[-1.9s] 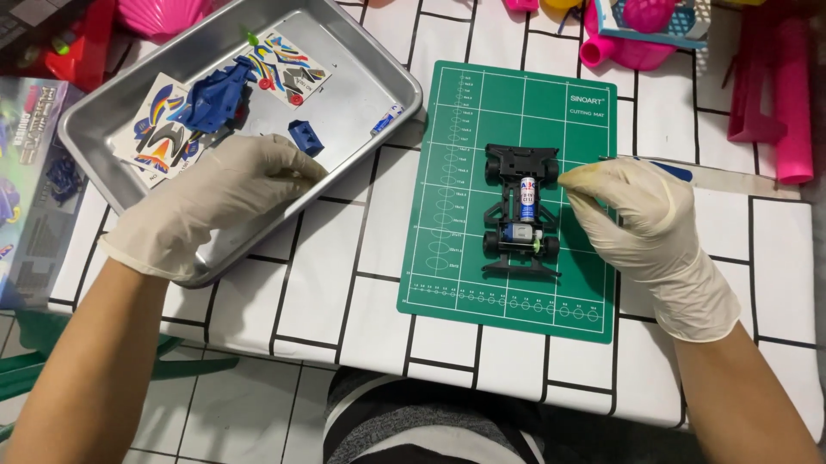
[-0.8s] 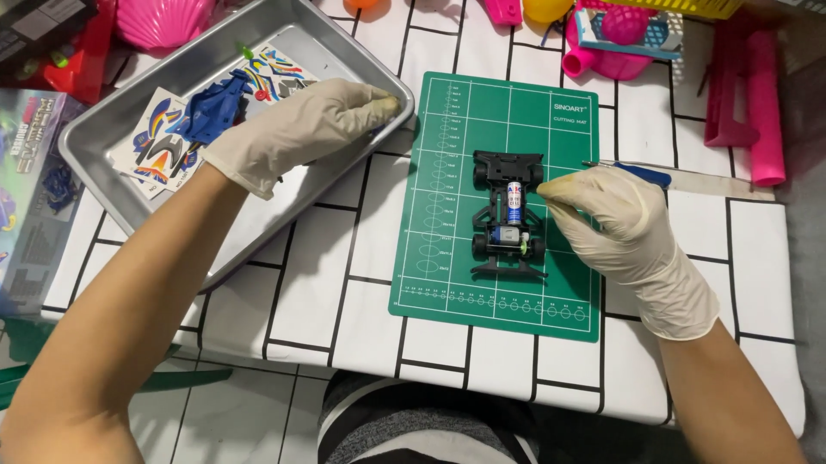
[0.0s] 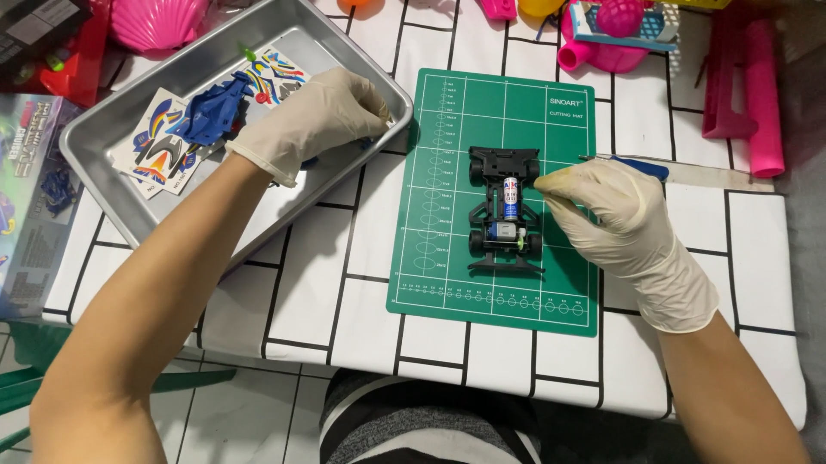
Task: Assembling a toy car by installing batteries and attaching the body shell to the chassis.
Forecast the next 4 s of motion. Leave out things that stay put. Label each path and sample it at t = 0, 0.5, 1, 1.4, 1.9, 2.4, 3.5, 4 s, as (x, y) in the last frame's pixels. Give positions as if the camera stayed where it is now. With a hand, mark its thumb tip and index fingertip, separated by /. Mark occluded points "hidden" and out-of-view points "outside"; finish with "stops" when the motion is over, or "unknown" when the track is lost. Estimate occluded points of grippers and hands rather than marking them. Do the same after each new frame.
blue and white AA battery: hidden (439, 128) (522, 188) (509, 186) (504, 191) (497, 193) stops
left hand: (376, 131)/(382, 135) (442, 108)/(459, 88) (517, 181)/(530, 165) (505, 188)/(519, 150) (488, 181)/(487, 129) (494, 190)/(488, 139) (494, 194)/(489, 151) (496, 194)/(489, 152)
right hand: (544, 186)/(540, 186) (543, 183)/(538, 183) (520, 195)/(522, 172) (515, 196)/(517, 180) (512, 199)/(520, 195) (500, 204)/(507, 202) (502, 207)/(507, 214) (502, 206)/(508, 218)

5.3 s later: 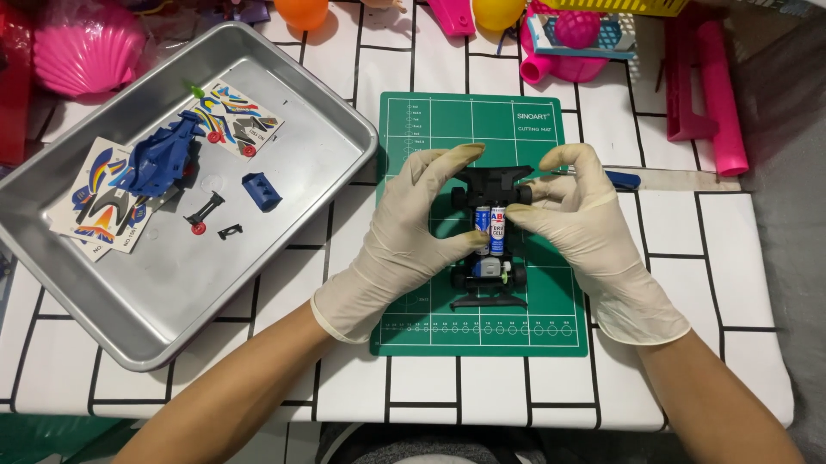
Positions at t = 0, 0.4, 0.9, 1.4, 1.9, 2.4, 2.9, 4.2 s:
left hand: (497, 235)/(477, 140) (509, 255)/(465, 131) (501, 252)/(468, 146) (501, 256)/(478, 156) (504, 255)/(485, 165) (503, 259)/(488, 169) (503, 258)/(488, 168) (512, 263)/(501, 213)
right hand: (499, 214)/(541, 165) (513, 213)/(556, 172) (519, 209)/(541, 165) (520, 212)/(537, 170) (517, 216)/(534, 165) (517, 214)/(534, 166) (518, 214)/(532, 166) (527, 211)/(525, 166)

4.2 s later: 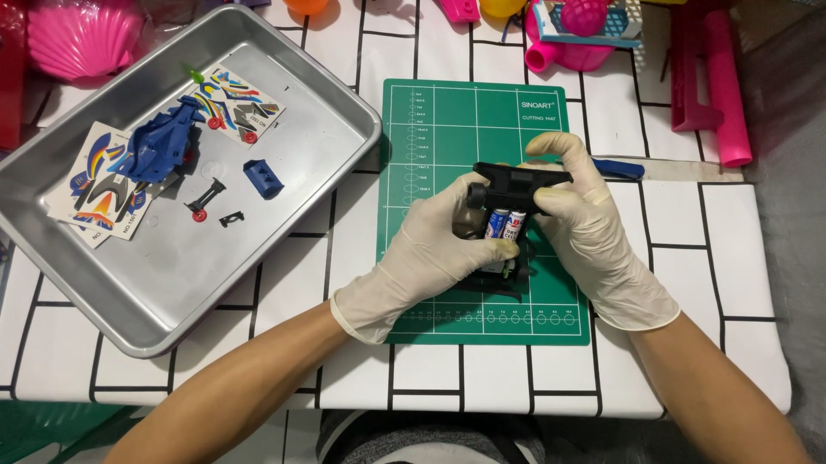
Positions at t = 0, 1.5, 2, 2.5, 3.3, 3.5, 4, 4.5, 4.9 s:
black toy car chassis: (503, 228) (496, 228) (494, 229) (494, 222) (495, 227) (496, 227) (476, 230) (471, 233) (472, 244)
blue and white AA battery: (514, 226) (506, 223) (505, 224) (503, 213) (507, 217) (508, 217) (483, 217) (478, 219) (478, 229)
blue and white AA battery: (497, 224) (489, 222) (488, 224) (488, 214) (491, 216) (492, 215) (468, 216) (464, 217) (463, 227)
left hand: (517, 252)/(506, 201) (509, 248)/(500, 192) (513, 251)/(499, 200) (516, 245)/(482, 155) (522, 252)/(498, 160) (511, 248)/(474, 143) (485, 244)/(479, 142) (475, 244)/(461, 161) (474, 258)/(452, 168)
right hand: (533, 199)/(532, 154) (518, 190)/(517, 160) (516, 190)/(515, 160) (513, 178)/(511, 154) (519, 184)/(516, 153) (518, 180)/(517, 152) (499, 197)/(512, 145) (479, 231)/(479, 197) (478, 248)/(473, 204)

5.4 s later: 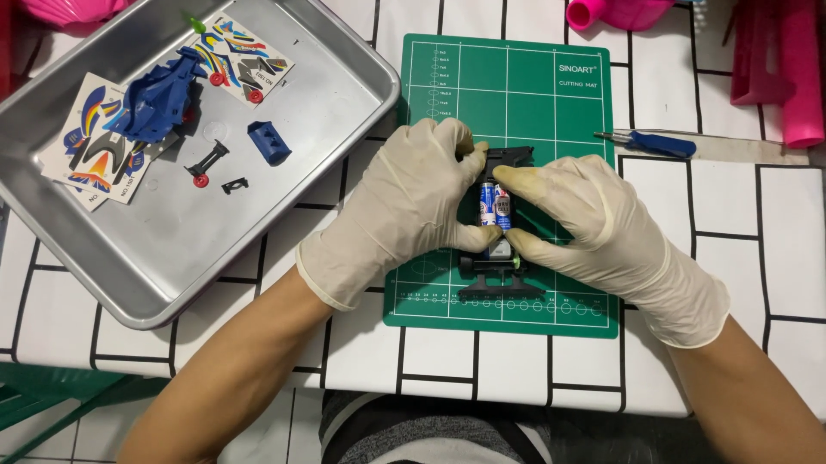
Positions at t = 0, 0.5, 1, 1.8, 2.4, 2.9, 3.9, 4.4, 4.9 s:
blue and white AA battery: (503, 206) (507, 202) (518, 197) (515, 180) (514, 182) (443, 83) (372, 103) stops
blue and white AA battery: (488, 205) (492, 199) (494, 191) (498, 180) (497, 182) (422, 93) (376, 93) (362, 94) (360, 92)
left hand: (496, 241)/(478, 145) (508, 221)/(489, 158) (505, 183)/(498, 183) (512, 204)/(520, 159) (510, 193)/(519, 164) (453, 105)/(441, 64) (355, 98)/(373, 79) (356, 92)/(366, 79) (351, 99)/(368, 70)
right hand: (504, 213)/(500, 171) (517, 207)/(509, 175) (524, 186)/(518, 174) (522, 165)/(517, 153) (523, 165)/(525, 150) (546, 159)/(538, 151) (529, 178)/(520, 174) stops

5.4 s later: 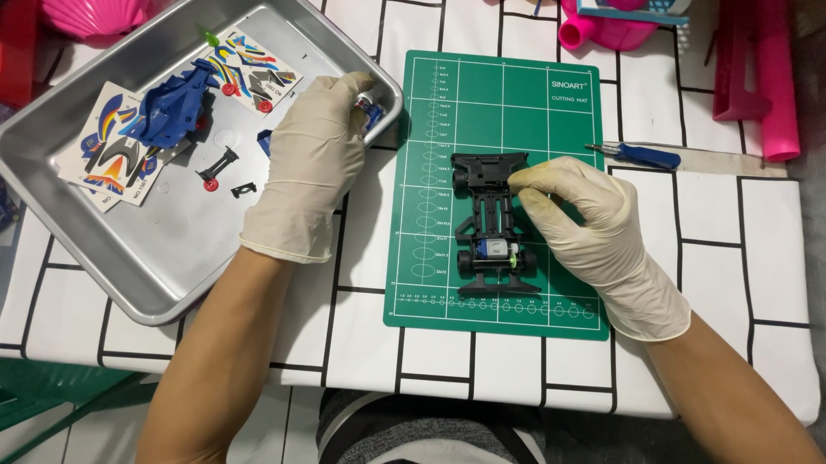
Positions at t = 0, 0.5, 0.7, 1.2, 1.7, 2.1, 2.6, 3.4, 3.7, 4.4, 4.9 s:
blue and white AA battery: (363, 102) (363, 102) (363, 102) (363, 102) (364, 104) (358, 110) (350, 116) stops
blue car body shell: (172, 108) (172, 108) (172, 108) (172, 108) (172, 108) (172, 108) (172, 108) (181, 84) (174, 52) (190, 39) (216, 114)
black plastic battery clip: (218, 164) (218, 164) (218, 164) (218, 164) (218, 164) (218, 164) (218, 164) (218, 164) (218, 164) (218, 164) (251, 153)
left hand: (349, 113)/(372, 82) (352, 112)/(371, 81) (352, 111)/(371, 83) (345, 111)/(378, 87) (341, 118)/(384, 94) (347, 110)/(386, 99) (279, 80)/(271, 59) (197, 112)/(194, 133) (190, 87)/(193, 82) (200, 74)/(222, 69) (208, 164)/(235, 142)

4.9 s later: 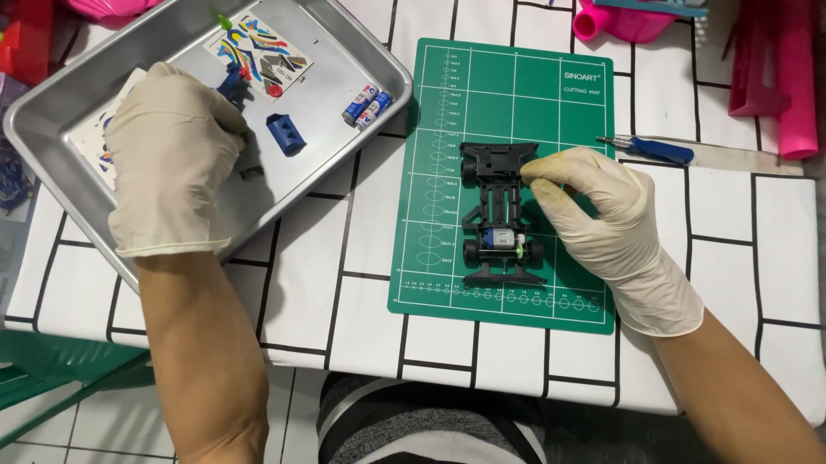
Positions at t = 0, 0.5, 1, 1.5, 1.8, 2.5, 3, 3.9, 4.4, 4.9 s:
black plastic battery clip: (264, 133) (294, 125) (322, 117) (500, 165) (510, 179) (508, 174) (504, 186) (509, 182) stops
left hand: (218, 149)/(245, 127) (259, 137)/(258, 125) (333, 97)/(341, 85) (510, 170)/(510, 156) (522, 179)/(514, 149) (461, 157)/(464, 140) (474, 219)/(482, 150) (477, 204)/(496, 176) (473, 204)/(493, 180) (472, 204)/(491, 183)
right hand: (536, 177)/(529, 174) (536, 180)/(529, 176) (538, 176)/(532, 171) (517, 195)/(528, 179) (512, 195)/(527, 185) (528, 182)/(523, 183) (519, 192)/(510, 191) (522, 197)/(512, 192) (524, 197)/(515, 180) (526, 198)/(518, 193)

